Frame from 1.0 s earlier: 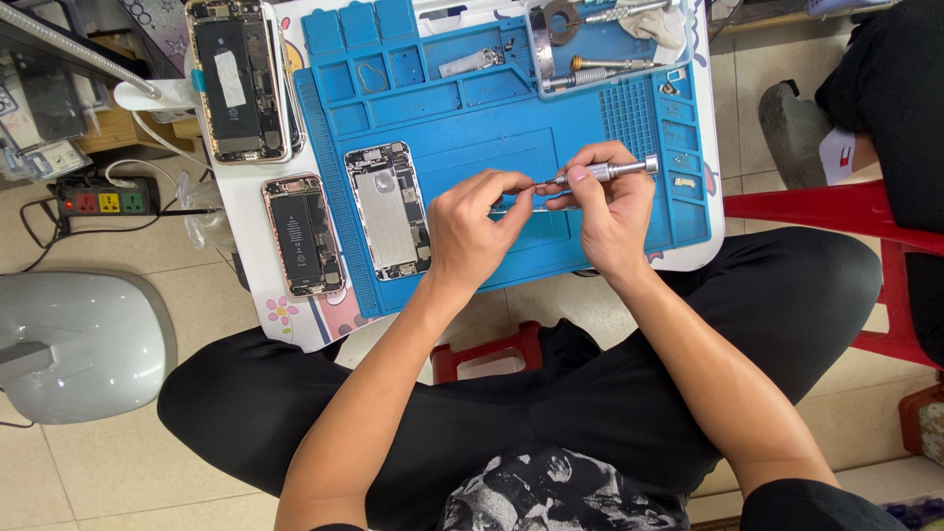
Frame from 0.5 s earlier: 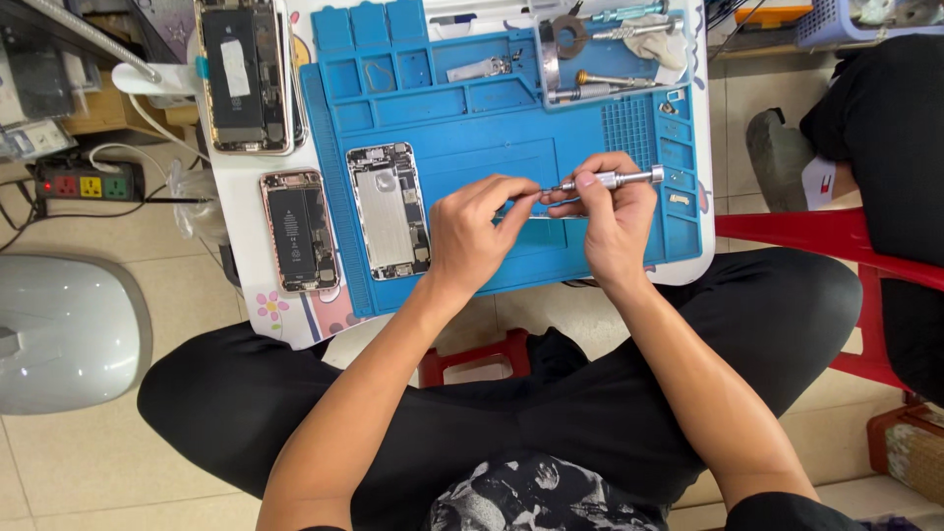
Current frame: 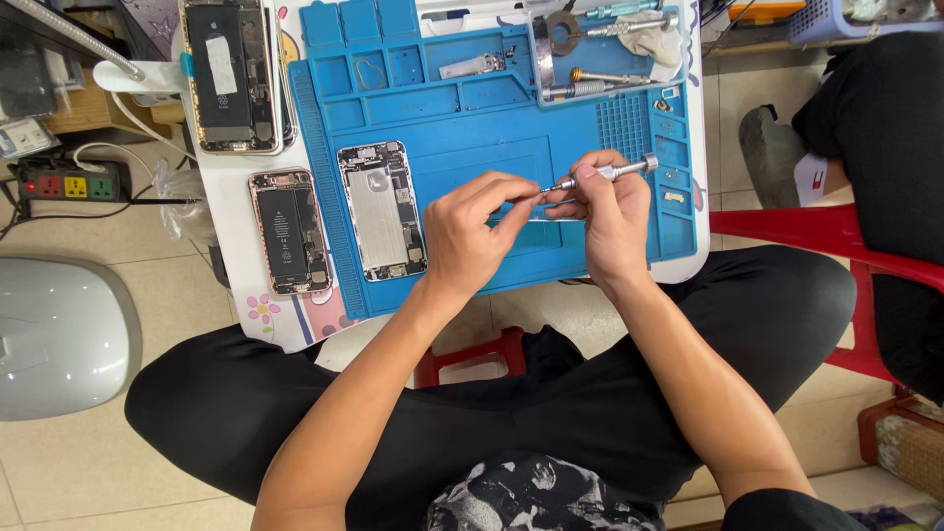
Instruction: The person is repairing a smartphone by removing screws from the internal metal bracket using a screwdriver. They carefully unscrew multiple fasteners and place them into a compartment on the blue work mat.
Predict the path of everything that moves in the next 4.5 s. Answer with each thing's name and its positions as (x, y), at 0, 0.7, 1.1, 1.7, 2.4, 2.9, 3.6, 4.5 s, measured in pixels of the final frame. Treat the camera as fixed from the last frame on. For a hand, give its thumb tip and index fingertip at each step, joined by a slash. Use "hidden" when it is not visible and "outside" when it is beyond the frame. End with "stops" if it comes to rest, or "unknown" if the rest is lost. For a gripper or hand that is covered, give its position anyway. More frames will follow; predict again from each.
silver precision screwdriver: (606, 174) (602, 167) (603, 170) (600, 170) (600, 168) (599, 169) (599, 169) (619, 159)
left hand: (531, 187)/(539, 193) (539, 191)/(544, 185) (540, 192)/(540, 196) (539, 190)/(542, 195) (537, 189)/(543, 193) (540, 191)/(541, 195) (538, 190)/(545, 193) (537, 221)/(536, 198)
right hand: (582, 164)/(574, 175) (581, 163)/(572, 175) (580, 164)/(572, 176) (582, 161)/(574, 173) (579, 160)/(568, 173) (576, 161)/(567, 173) (576, 161)/(568, 173) (600, 150)/(585, 161)

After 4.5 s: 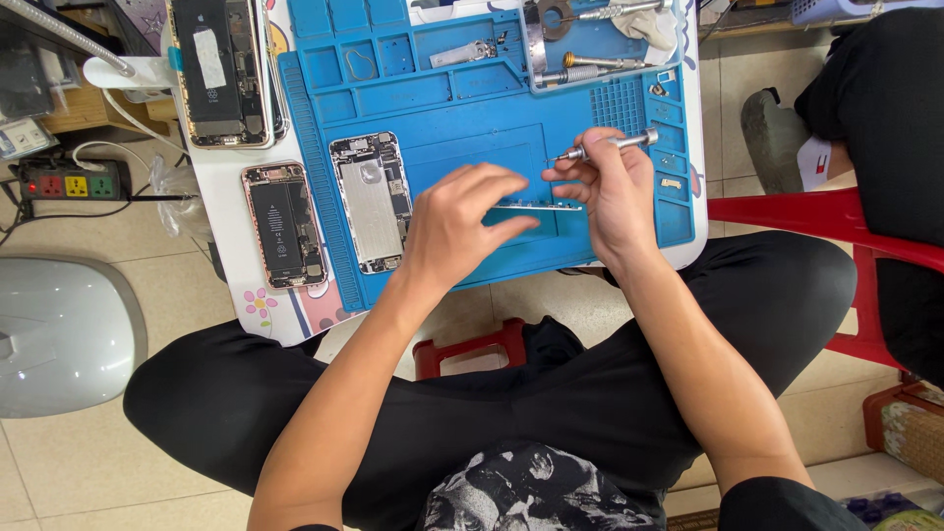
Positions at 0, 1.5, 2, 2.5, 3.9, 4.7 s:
silver precision screwdriver: (611, 146) (543, 211) (637, 164) (561, 188) (566, 169) (620, 168)
white-framed phone screen panel: (521, 207) (485, 157) (513, 196) (510, 205) (508, 203) (518, 199)
left hand: (528, 211)/(526, 187) (476, 166)/(468, 161) (502, 197)/(509, 192) (516, 204)/(521, 199) stops
right hand: (590, 137)/(576, 149) (550, 211)/(536, 201) (598, 162)/(619, 151) (536, 197)/(543, 182) (527, 197)/(549, 166) (583, 160)/(560, 163)

